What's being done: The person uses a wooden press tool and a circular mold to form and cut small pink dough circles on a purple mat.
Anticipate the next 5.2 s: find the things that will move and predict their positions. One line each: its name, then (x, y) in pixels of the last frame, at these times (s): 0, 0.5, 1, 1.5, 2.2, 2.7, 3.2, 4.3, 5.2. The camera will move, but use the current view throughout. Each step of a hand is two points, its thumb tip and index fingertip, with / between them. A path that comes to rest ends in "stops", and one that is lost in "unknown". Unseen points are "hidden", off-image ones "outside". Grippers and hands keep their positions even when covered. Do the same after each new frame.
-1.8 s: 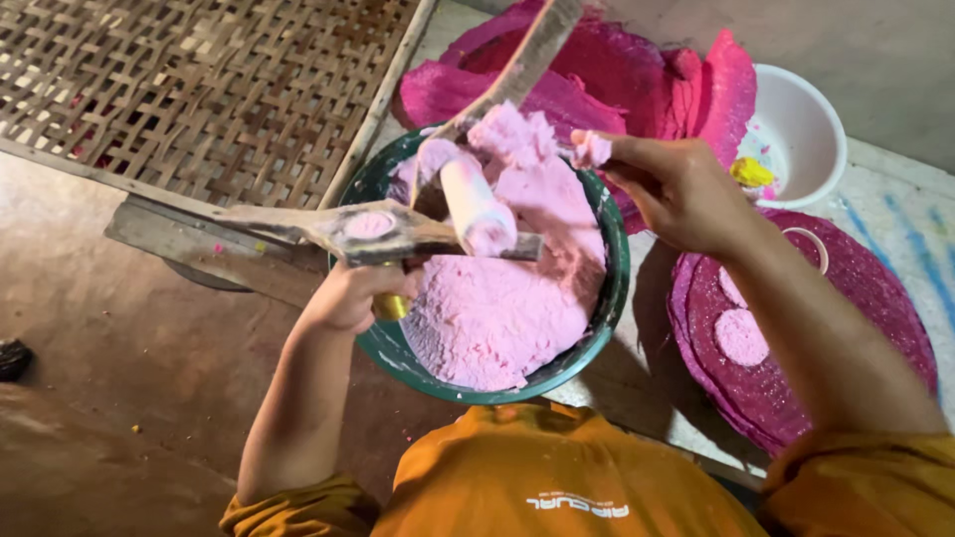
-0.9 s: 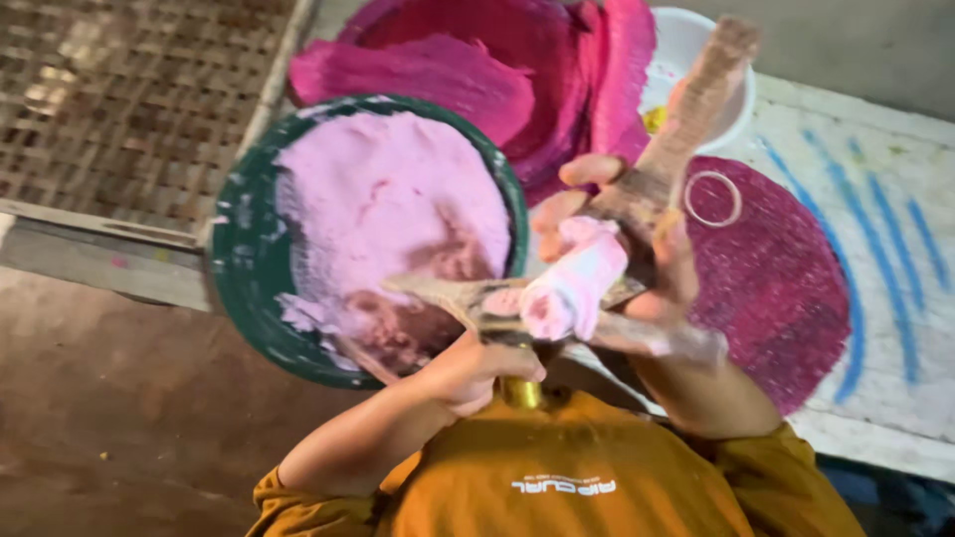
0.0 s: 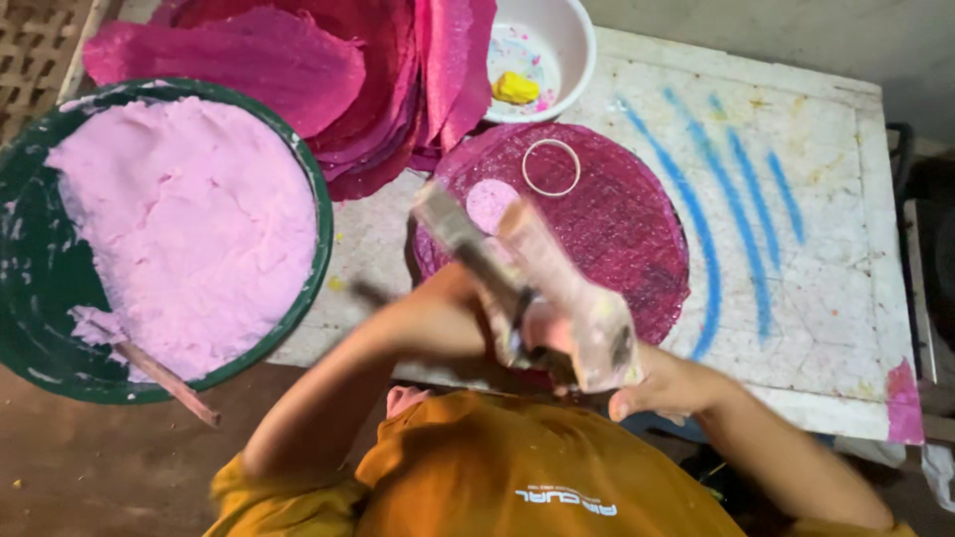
wooden dough press with brass barrel: (540, 306) (743, 242) (719, 222) (563, 259) (545, 200) (538, 185) (545, 182) (681, 191) (533, 165)
white ring mold: (551, 167) (551, 167) (524, 219) (524, 203) (524, 203) (524, 203) (524, 203) (535, 176) (524, 190)
round purple mat: (560, 239) (553, 258) (592, 240) stops
left hand: (503, 345)/(519, 306) (448, 227)/(451, 220) (511, 269)/(523, 244) (445, 140)/(529, 116) (436, 127)/(452, 132) (434, 99)/(453, 109) (451, 103)/(470, 109) (536, 220)/(526, 142) (416, 103)/(451, 119)
right hand: (615, 413)/(558, 358) (705, 332)/(681, 271) (687, 308)/(669, 259) (644, 277)/(596, 313) (603, 209)/(624, 276) (590, 208)/(611, 259) (602, 201)/(620, 256) (731, 240)/(665, 241) (579, 171)/(610, 221)

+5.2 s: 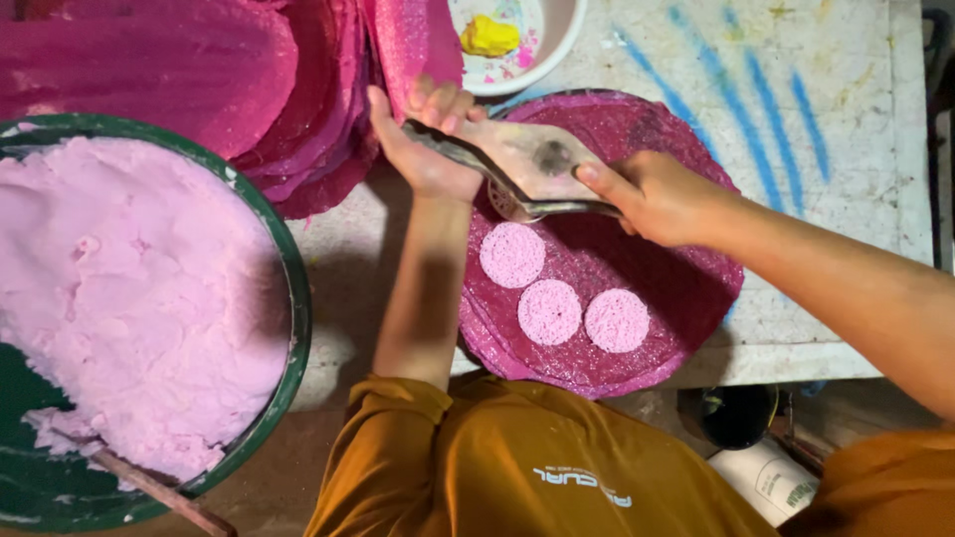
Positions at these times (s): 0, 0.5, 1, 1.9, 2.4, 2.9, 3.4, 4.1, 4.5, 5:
wooden dough press with brass barrel: (525, 164) (528, 139) (640, 71) outside outside outside outside outside outside outside
wooden spatula: (157, 492) (157, 492) (157, 492) (157, 492) (134, 471) (118, 320) (241, 402) (100, 330) outside (67, 366)
left hand: (366, 93)/(416, 112) (373, 45)/(419, 72) (618, 136)/(624, 123) outside outside outside outside outside outside outside
right hand: (585, 171)/(621, 221) (577, 155)/(595, 175) (723, 148)/(725, 152) outside outside/(100, 496) (61, 390)/(37, 393) (240, 449)/(175, 437) outside outside (35, 427)/outside

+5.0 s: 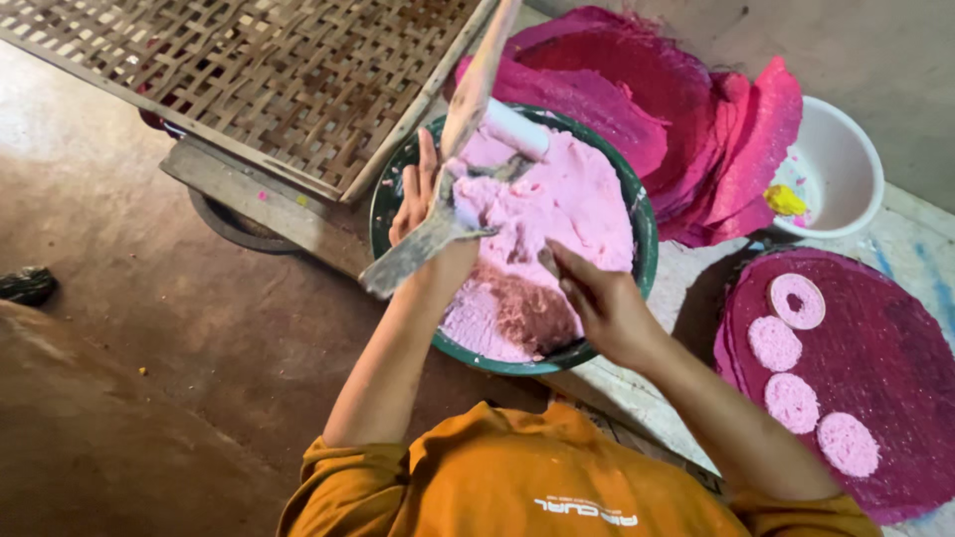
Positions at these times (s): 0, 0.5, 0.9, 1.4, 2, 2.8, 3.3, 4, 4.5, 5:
wooden dough press with brass barrel: (455, 194) (473, 224) (456, 233) (453, 234) (446, 238) (413, 184) (373, 154) (730, 398) (855, 401) outside
round purple mat: (843, 380) (843, 380) (843, 380) (843, 380) (843, 380) (843, 380) (843, 380) (843, 380) (843, 380) (812, 379)
wooden spatula: (549, 261) (653, 207) (675, 271) (692, 270) (695, 274) (512, 291) (524, 294) (445, 318) stops
left hand: (477, 223)/(452, 172) (503, 248)/(473, 181) (466, 254)/(461, 215) (467, 240)/(460, 214) (470, 247)/(444, 182) (437, 204)/(410, 159) (380, 164)/(361, 130) (689, 415)/(690, 370) (824, 434)/(837, 425) (721, 297)/(724, 280)
right hand: (564, 278)/(556, 235) (586, 238)/(569, 223) (625, 293)/(600, 270) (631, 291)/(593, 274) (655, 286)/(622, 264) (541, 297)/(529, 271) (535, 307)/(515, 284) (877, 453)/(915, 387) outside/(917, 385) outside

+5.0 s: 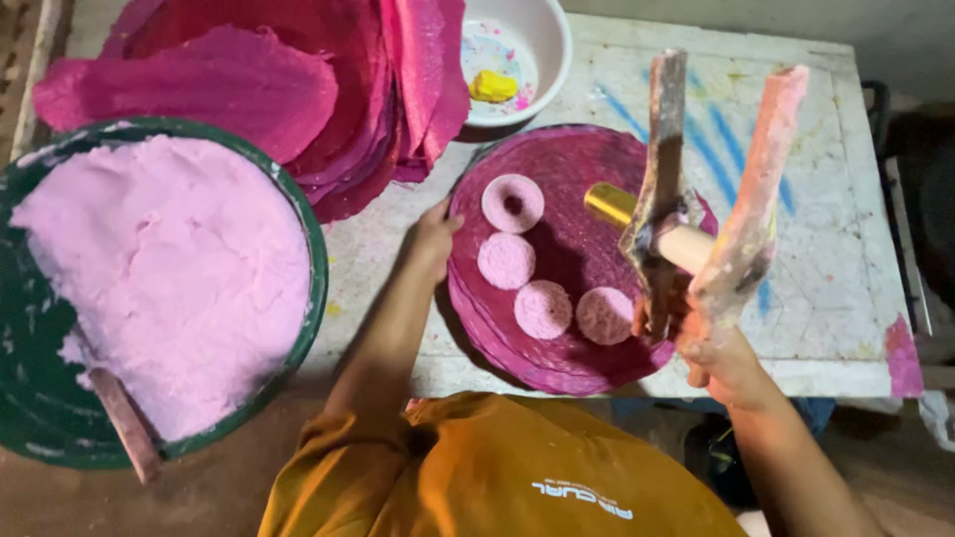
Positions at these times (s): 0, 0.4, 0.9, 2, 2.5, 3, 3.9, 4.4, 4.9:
wooden dough press with brass barrel: (683, 246) (600, 253) (578, 181) (683, 181) (688, 195) (594, 150) (549, 134) (559, 129) (585, 123)
white ring mold: (512, 203) (512, 203) (512, 203) (522, 229) (532, 178) (533, 151) stops
round purple mat: (579, 257) (596, 218) stops
left hand: (467, 215)/(470, 193) (475, 203)/(493, 153) (485, 96)/(512, 83) (518, 268)/(526, 188) (544, 204)/(536, 130) (469, 56)/(504, 69) (448, 48)/(462, 59) (461, 44)/(479, 58) (464, 50)/(499, 65)
right hand: (690, 348)/(655, 290) (657, 309)/(603, 314) (659, 215)/(634, 271) (754, 216)/(649, 216) (768, 239)/(664, 233) (664, 164)/(644, 235) (599, 159)/(615, 214) (612, 145)/(624, 202) (646, 172)/(619, 204)

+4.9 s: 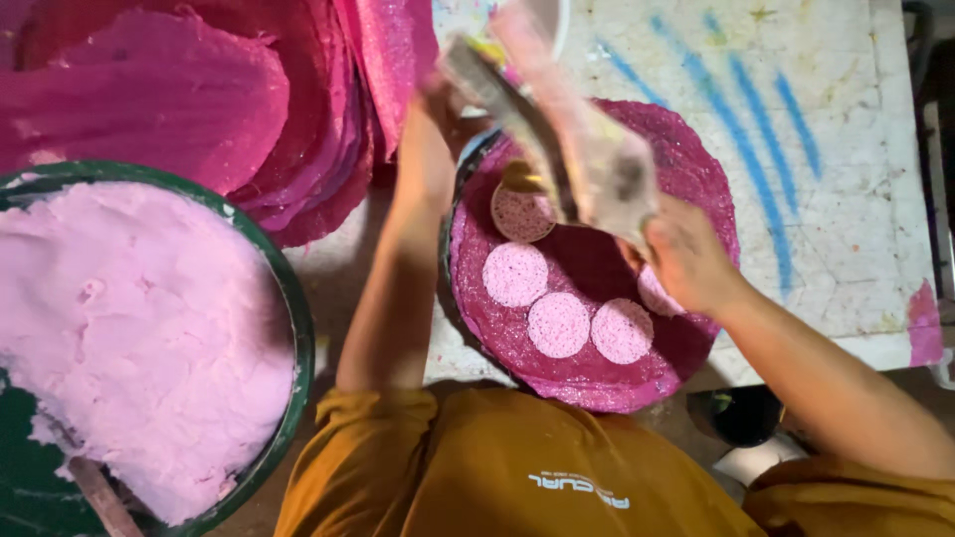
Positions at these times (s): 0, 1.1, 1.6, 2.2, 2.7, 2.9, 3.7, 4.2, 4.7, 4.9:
wooden dough press with brass barrel: (582, 157) (721, 242) (596, 206) (597, 189) (701, 194) (669, 329) outside outside outside outside
white ring mold: (524, 209) (589, 243) (581, 249) stops
wooden spatula: (101, 497) (101, 497) (101, 497) (101, 497) (101, 497) (101, 497) (101, 497) (101, 497) (26, 406) (80, 350)
left hand: (428, 70)/(472, 78) (601, 261)/(583, 198) (473, 115)/(501, 140) (474, 106)/(502, 134) (601, 176)/(633, 167) (646, 296)/(660, 271) outside outside outside outside
right hand: (659, 228)/(623, 245) (795, 307)/(715, 306) (655, 220)/(667, 256) (647, 209)/(652, 221) (774, 247)/(756, 264) (796, 433)/(819, 351) outside outside (30, 413)/(11, 401) (70, 399)/(86, 387)

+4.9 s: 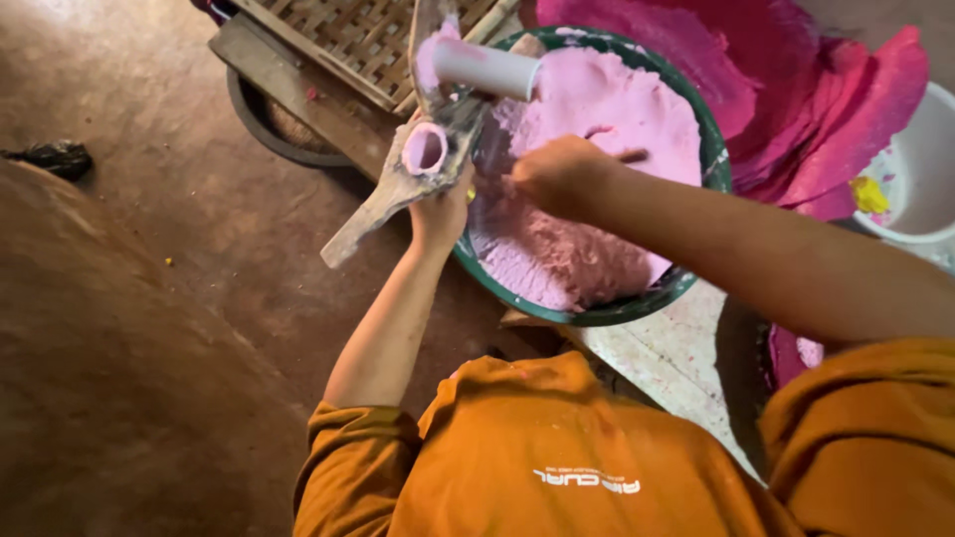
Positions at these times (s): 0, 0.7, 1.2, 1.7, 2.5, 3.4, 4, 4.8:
wooden dough press with brass barrel: (427, 134) (499, 158) (554, 195) (531, 110) (561, 165) (552, 184) (512, 158) (538, 164)
wooden spatula: (575, 167) (686, 214) (741, 226) (604, 234) (745, 185) (848, 199) (819, 194) (792, 188)
left hand: (466, 163)/(435, 124) (523, 151)/(502, 90) (573, 201)/(569, 170) (556, 131)/(541, 88) (593, 189)/(582, 134) (544, 179)/(565, 163) (536, 174)/(515, 94) (557, 179)/(551, 117)
right hand: (530, 189)/(537, 190) (732, 241)/(698, 219) (639, 225)/(636, 205) (625, 260)/(614, 212) (648, 196)/(626, 183) (730, 222)/(706, 199) (752, 223)/(726, 201) (660, 204)/(656, 194)

